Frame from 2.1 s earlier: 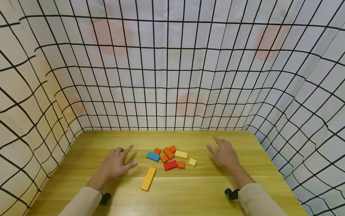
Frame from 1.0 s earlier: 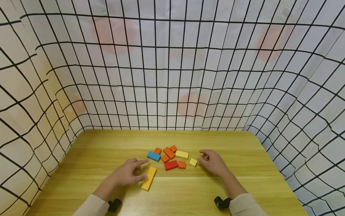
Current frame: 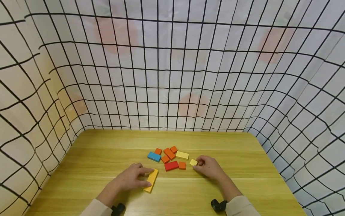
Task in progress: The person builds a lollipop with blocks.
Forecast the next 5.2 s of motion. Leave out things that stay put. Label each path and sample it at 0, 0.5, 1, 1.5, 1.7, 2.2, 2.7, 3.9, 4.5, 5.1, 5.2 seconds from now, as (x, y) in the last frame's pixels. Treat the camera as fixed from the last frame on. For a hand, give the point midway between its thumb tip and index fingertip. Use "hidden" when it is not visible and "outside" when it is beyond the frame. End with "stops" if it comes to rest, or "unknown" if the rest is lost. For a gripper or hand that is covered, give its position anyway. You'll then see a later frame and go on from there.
long yellow block: (151, 180) (157, 183) (163, 184) (168, 188) (171, 189) (173, 192) stops
small yellow square block: (194, 163) (193, 162) (188, 163) (180, 169) (178, 170) (174, 173) (173, 174) stops
left hand: (156, 176) (162, 180) (166, 181) (172, 185) (174, 187) (177, 190) (178, 190) (177, 190) (177, 191) (177, 186) (177, 184)
right hand: (196, 165) (196, 164) (191, 165) (183, 169) (180, 170) (177, 174) (177, 174) (176, 175) (176, 175) (178, 173) (178, 172)

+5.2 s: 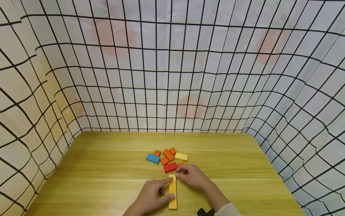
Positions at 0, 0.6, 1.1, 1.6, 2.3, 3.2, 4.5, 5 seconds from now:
right hand: (178, 173) (177, 165) (176, 166) (177, 170) (178, 172) (177, 173) (185, 170) (185, 167)

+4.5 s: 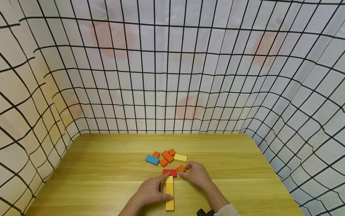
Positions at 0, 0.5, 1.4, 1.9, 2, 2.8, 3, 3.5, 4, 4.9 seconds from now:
orange square block: (181, 169) (181, 167) (168, 166) stops
right hand: (184, 171) (184, 168) (172, 166) (171, 166) (170, 167) (171, 164) (173, 159) (175, 149) stops

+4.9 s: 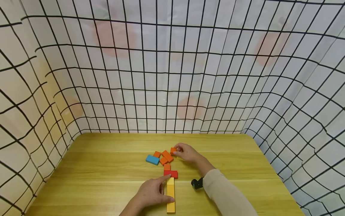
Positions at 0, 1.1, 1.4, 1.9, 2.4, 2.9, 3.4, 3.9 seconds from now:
orange square block: (174, 151) (175, 160) (174, 164) (174, 167) stops
right hand: (176, 150) (177, 160) (177, 165) (177, 166) (177, 166) (181, 162) (190, 156) (190, 162)

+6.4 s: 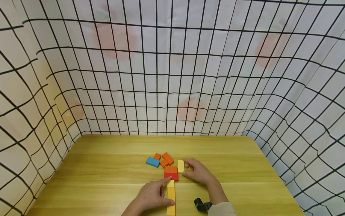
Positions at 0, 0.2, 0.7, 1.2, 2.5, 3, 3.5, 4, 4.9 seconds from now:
blue rectangular block: (153, 162) (153, 162) (153, 162) (153, 162) (153, 161) (152, 163) (158, 175) (159, 176) (160, 172)
left hand: (176, 189) (176, 189) (176, 189) (176, 189) (156, 162) (154, 164) (160, 175) (161, 175) (163, 171)

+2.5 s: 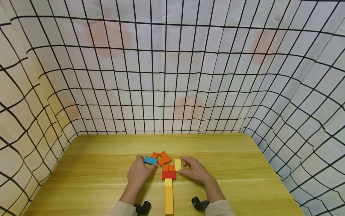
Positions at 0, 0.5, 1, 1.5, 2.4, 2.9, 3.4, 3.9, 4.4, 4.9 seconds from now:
blue rectangular block: (150, 160) (149, 162) (155, 174) (157, 175) (157, 171) (158, 169) (159, 166) stops
left hand: (153, 161) (152, 163) (158, 174) (159, 174) (160, 170) (161, 168) (161, 166) (162, 166) (162, 166) (160, 161)

